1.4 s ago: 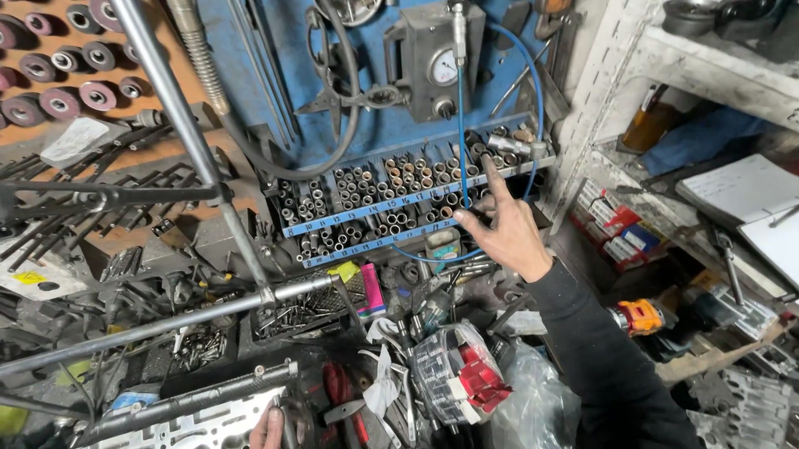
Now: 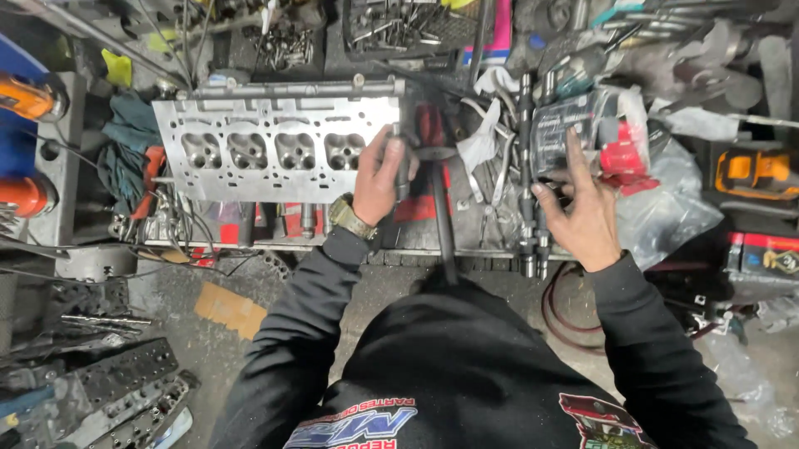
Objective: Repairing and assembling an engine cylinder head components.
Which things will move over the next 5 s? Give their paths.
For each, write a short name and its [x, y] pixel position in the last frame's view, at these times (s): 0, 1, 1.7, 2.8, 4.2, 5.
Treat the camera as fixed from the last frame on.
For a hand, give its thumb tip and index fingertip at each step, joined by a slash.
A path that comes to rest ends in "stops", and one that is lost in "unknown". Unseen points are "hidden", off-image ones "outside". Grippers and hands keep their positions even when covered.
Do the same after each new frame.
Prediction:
dark metal cylindrical driver tool: [402, 168] [494, 359] outside outside hidden hidden
steel socket: [562, 197] [516, 371] hidden outside outside outside
left hand: [398, 138]/[417, 140] [505, 366]/[505, 355] outside outside outside outside
right hand: [539, 190]/[571, 131] [507, 376]/[519, 370] outside outside outside outside

